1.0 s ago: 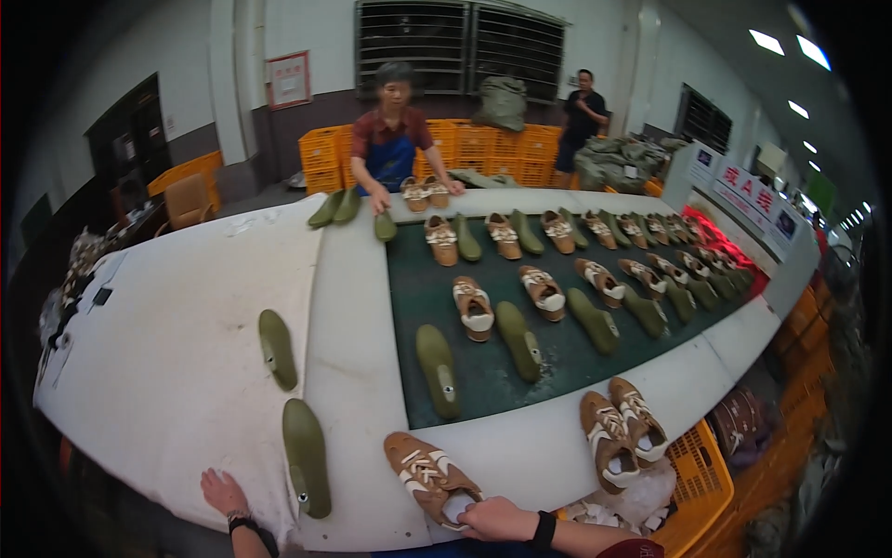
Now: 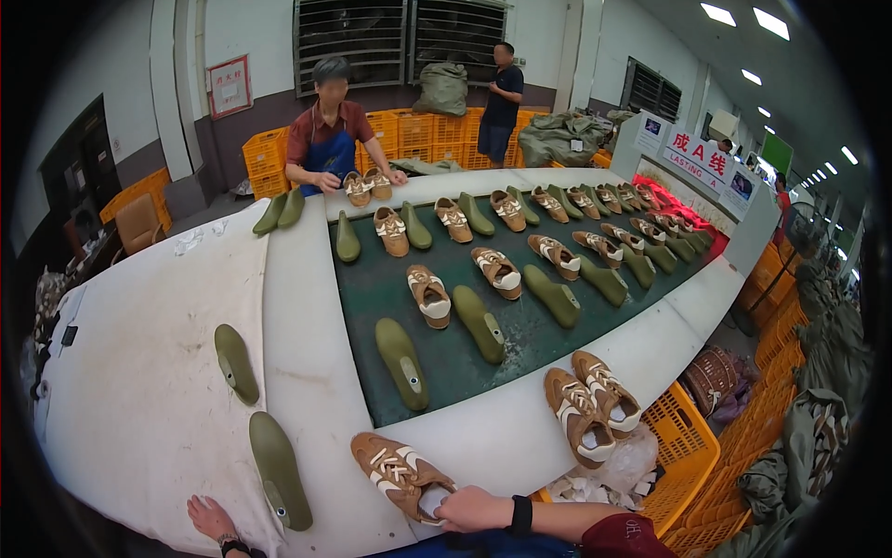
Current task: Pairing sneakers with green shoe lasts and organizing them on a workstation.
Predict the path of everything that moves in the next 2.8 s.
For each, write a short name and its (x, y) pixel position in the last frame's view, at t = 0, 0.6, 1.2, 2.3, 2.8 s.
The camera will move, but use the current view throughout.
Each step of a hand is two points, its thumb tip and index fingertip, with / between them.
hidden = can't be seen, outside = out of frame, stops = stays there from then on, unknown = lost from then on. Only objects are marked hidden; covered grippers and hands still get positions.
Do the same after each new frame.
brown and white sneaker: (404, 478) (404, 478) (391, 464) (336, 307) (336, 307)
green shoe last: (280, 470) (280, 470) (280, 470) (280, 470) (248, 445)
left hand: (205, 500)/(192, 498) (204, 498)/(192, 496) (206, 500)/(192, 497) (207, 495)/(193, 492) (185, 519)/(178, 514)
right hand: (448, 528)/(447, 516) (445, 529)/(446, 517) (443, 506)/(437, 493) (308, 463)/(291, 453) (278, 481)/(277, 483)

